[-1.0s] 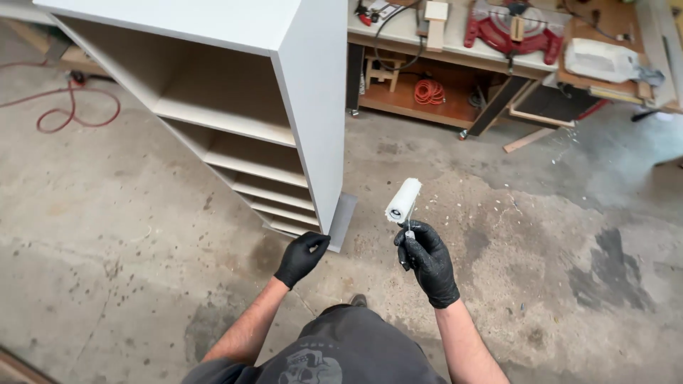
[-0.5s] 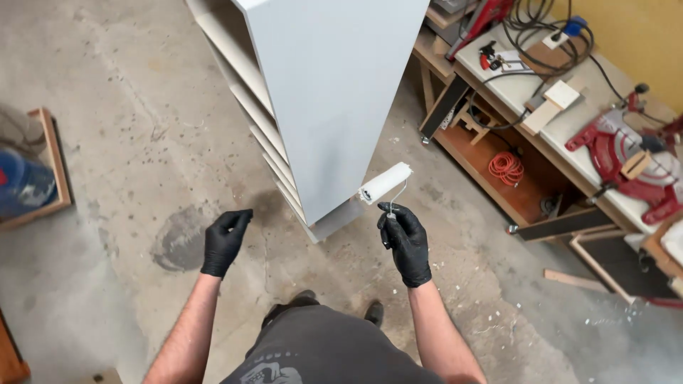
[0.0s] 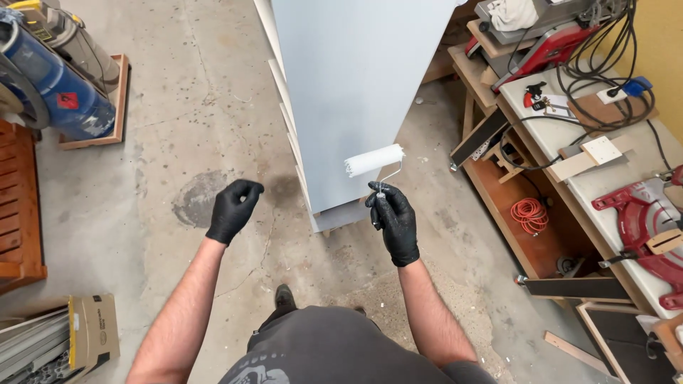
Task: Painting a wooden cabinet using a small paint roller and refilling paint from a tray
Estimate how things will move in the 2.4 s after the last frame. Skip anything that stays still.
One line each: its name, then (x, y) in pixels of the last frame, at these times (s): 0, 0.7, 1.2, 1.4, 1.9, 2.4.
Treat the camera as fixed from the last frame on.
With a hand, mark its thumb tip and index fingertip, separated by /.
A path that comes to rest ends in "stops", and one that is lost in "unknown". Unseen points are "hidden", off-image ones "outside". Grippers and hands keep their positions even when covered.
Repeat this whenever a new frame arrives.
small white paint roller: (377, 166) (329, 110) (320, 104) (325, 60) (324, 109) (325, 109)
left hand: (260, 185)/(263, 184) (298, 105)/(301, 104) (302, 106)/(304, 104) (303, 108)/(304, 105) (304, 108)/(305, 104) (308, 109)/(308, 105)
right hand: (383, 194)/(375, 183) (328, 143)/(324, 130) (324, 135)/(322, 121) (334, 100)/(332, 84) (321, 138)/(318, 127) (324, 134)/(322, 122)

